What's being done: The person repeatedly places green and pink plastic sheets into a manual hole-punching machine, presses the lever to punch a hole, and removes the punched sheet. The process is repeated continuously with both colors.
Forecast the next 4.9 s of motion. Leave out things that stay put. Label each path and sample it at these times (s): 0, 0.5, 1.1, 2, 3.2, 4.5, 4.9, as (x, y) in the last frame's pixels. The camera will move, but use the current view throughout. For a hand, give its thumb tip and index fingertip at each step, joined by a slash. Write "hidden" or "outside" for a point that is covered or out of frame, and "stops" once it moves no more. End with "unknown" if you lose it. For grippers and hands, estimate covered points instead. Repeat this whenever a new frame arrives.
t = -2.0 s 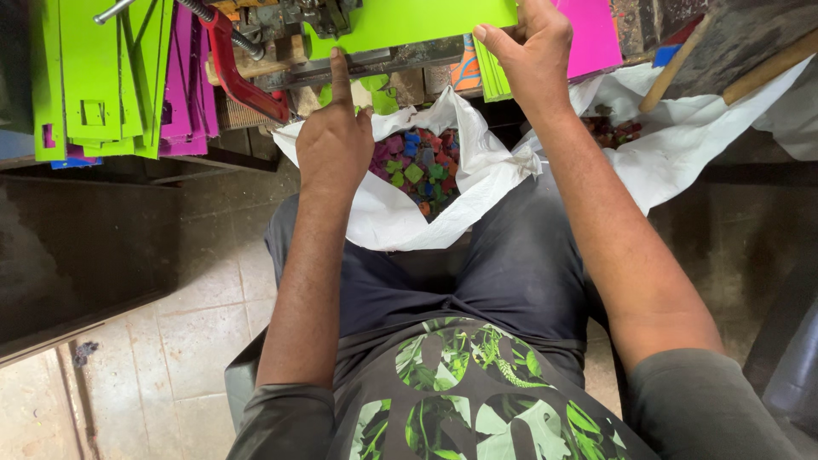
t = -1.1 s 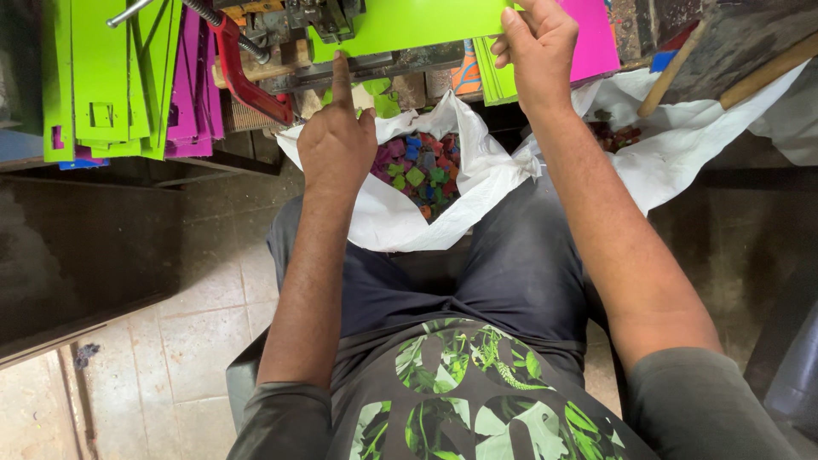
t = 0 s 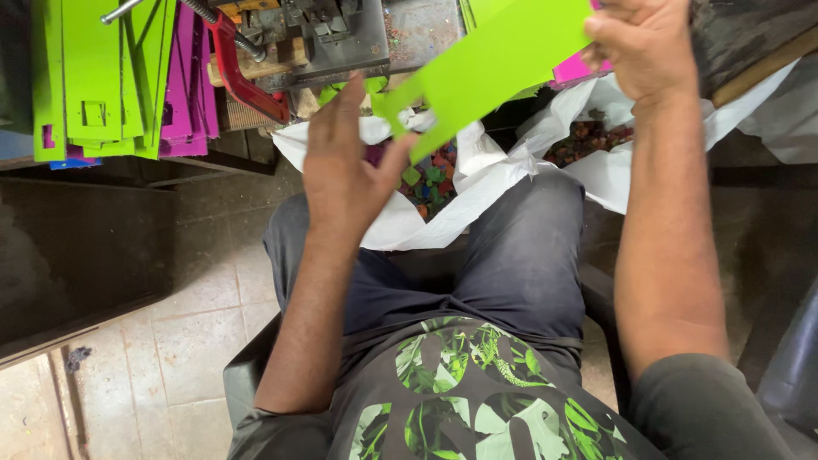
green plastic sheet: (488, 66) (262, 247) (64, 66) (85, 57) stops
green plastic sheet: (492, 8) (492, 8) (503, 18) (581, 40) (470, 11) stops
left hand: (413, 142)/(358, 76) (286, 295)/(245, 224) (138, 108)/(88, 87) (432, 65)/(442, 72) (401, 106)/(370, 41) (410, 119)/(375, 49) (409, 118)/(375, 49)
right hand: (589, 20)/(589, 5) (482, 75)/(521, 30) (497, 76)/(539, 33) (658, 53)/(677, 5) (535, 30)/(547, 3) (532, 28)/(543, 11) (531, 27)/(541, 15)

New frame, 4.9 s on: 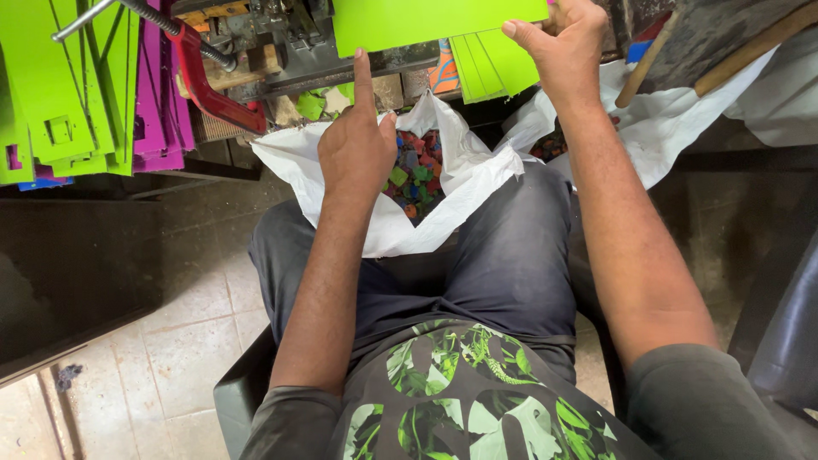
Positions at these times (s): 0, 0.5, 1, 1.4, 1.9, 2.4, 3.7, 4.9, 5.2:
green plastic sheet: (441, 17) (427, 20) (384, 28) (384, 29) (385, 30) (388, 30) (390, 18) (17, 94) (29, 83)
green plastic sheet: (513, 61) (513, 61) (513, 61) (513, 61) (513, 61) (513, 61) (513, 61) (513, 61) (450, 24)
left hand: (390, 120)/(350, 52) (374, 123)/(332, 55) (352, 120)/(293, 65) (349, 119)/(292, 65) (348, 119)/(292, 66) (348, 120)/(293, 64) (349, 121)/(292, 63) (84, 159)/outside (135, 138)/(120, 130)
right hand: (508, 24)/(518, 11) (496, 29)/(513, 22) (451, 36)/(464, 18) (450, 34)/(463, 19) (450, 34)/(463, 21) (454, 31)/(465, 20) (476, 15)/outside (497, 65)/(529, 24) (517, 53)/(540, 8)

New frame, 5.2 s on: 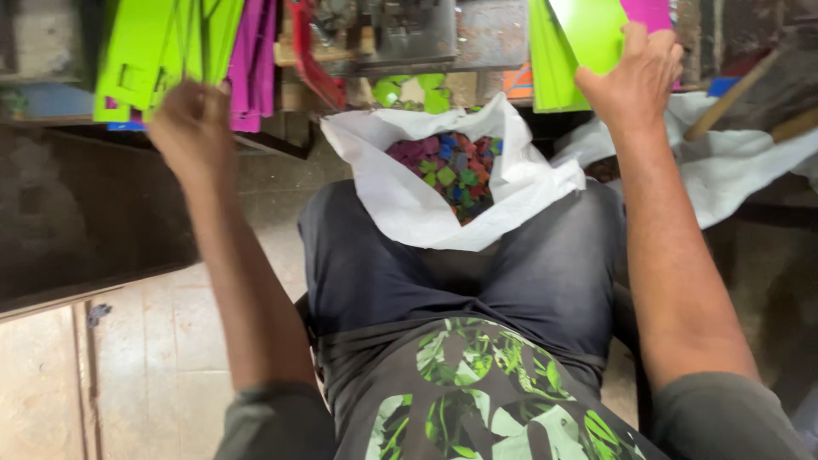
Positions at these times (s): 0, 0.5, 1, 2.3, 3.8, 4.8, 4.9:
green plastic sheet: (593, 26) (575, 60) (542, 23) (486, 27) (490, 26) (497, 31) (510, 47)
left hand: (224, 97)/(213, 88) (516, 44)/(520, 45) (490, 70)/(483, 56) (418, 111)/(388, 47) (418, 113)/(386, 48) (426, 111)/(396, 56) (439, 120)/(402, 63)
right hand: (594, 73)/(627, 32) (632, 103)/(640, 36) (601, 46)/(609, 30) (533, 43)/(559, 32) (546, 35)/(559, 23) (590, 22)/(588, 10) (609, 21)/(604, 23)

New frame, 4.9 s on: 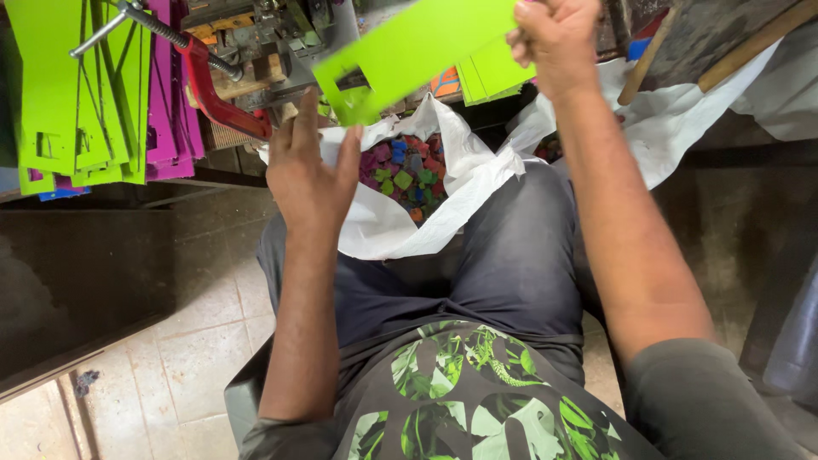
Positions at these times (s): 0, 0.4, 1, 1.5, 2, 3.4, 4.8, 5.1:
green plastic sheet: (419, 47) (380, 158) (57, 85) (65, 85) stops
green plastic sheet: (498, 64) (498, 64) (498, 64) (498, 64) outside (439, 10) stops
left hand: (364, 131)/(310, 83) (372, 238)/(318, 163) (95, 136)/(4, 104) (250, 152)/(232, 137) (376, 119)/(361, 101) (383, 110)/(346, 54) (386, 124)/(344, 58) (387, 122)/(344, 57)
right hand: (514, 4)/(510, 7) (453, 87)/(439, 68) (470, 77)/(505, 39) (481, 66)/(530, 32) (534, 26)/(557, 4) (508, 24)/outside (508, 25)/outside (507, 24)/(519, 0)

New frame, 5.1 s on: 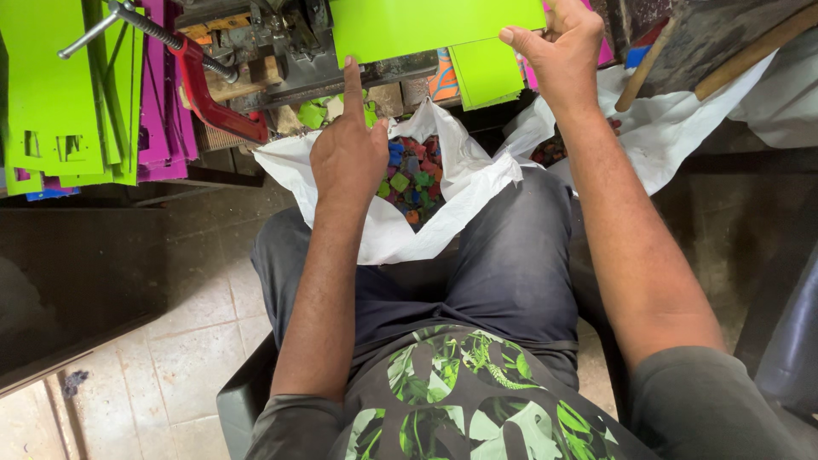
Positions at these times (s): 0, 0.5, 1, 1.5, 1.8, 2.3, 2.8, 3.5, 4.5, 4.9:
green plastic sheet: (438, 24) (439, 24) (382, 30) (381, 30) (381, 30) (382, 26) (383, 25) (385, 25) (392, 150) (95, 175)
left hand: (383, 126)/(340, 60) (382, 127)/(339, 60) (334, 129)/(281, 72) (338, 131)/(280, 75) (338, 129)/(280, 74) (337, 132)/(280, 76) (339, 130)/(282, 73) (336, 130)/(282, 74) (399, 235)/(349, 157) (143, 236)/(68, 190)
right hand: (505, 29)/(517, 6) (504, 31)/(516, 5) (448, 45)/(463, 0) (447, 44)/(459, 5) (447, 43)/outside (446, 42)/outside (461, 31)/outside (473, 24)/outside (457, 97)/(446, 71) (466, 88)/(498, 43)

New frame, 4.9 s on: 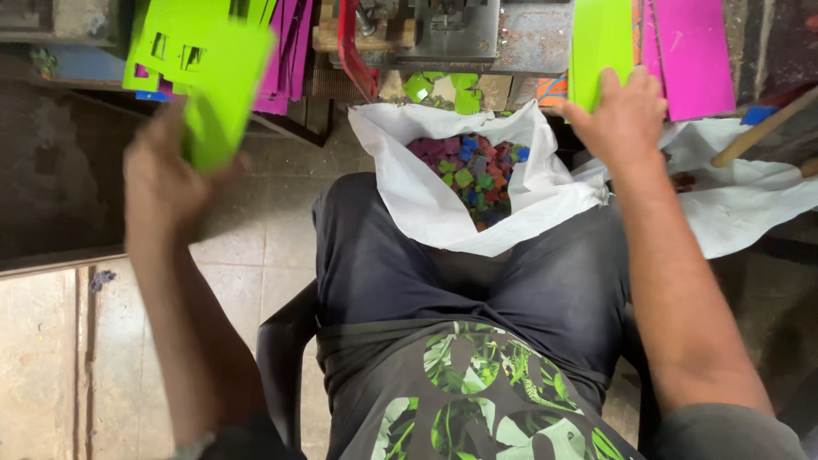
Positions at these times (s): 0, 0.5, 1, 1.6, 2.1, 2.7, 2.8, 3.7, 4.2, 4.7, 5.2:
green plastic sheet: (227, 92) (186, 19) stops
green plastic sheet: (603, 38) (610, 38) (643, 95) (591, 35) (570, 27) (527, 30) (524, 30) (527, 31) (529, 32) (530, 30) (539, 34)
left hand: (240, 161)/(190, 100) (322, 125)/(327, 119) (528, 64)/(539, 63) (507, 102)/(483, 66) (466, 113)/(451, 44) (446, 108)/(420, 41) (447, 107)/(421, 40) (447, 110)/(421, 41) (445, 109)/(418, 41) (444, 106)/(419, 38) (450, 110)/(433, 50)
right hand: (567, 104)/(615, 69) (593, 96)/(647, 46) (709, 136)/(721, 59) (653, 65)/(666, 42) (626, 55)/(642, 28) (585, 56)/(602, 17) (585, 57)/(603, 15) (589, 53)/(613, 18) (589, 48)/(606, 19) (607, 37)/(613, 9) (627, 39)/(630, 15)

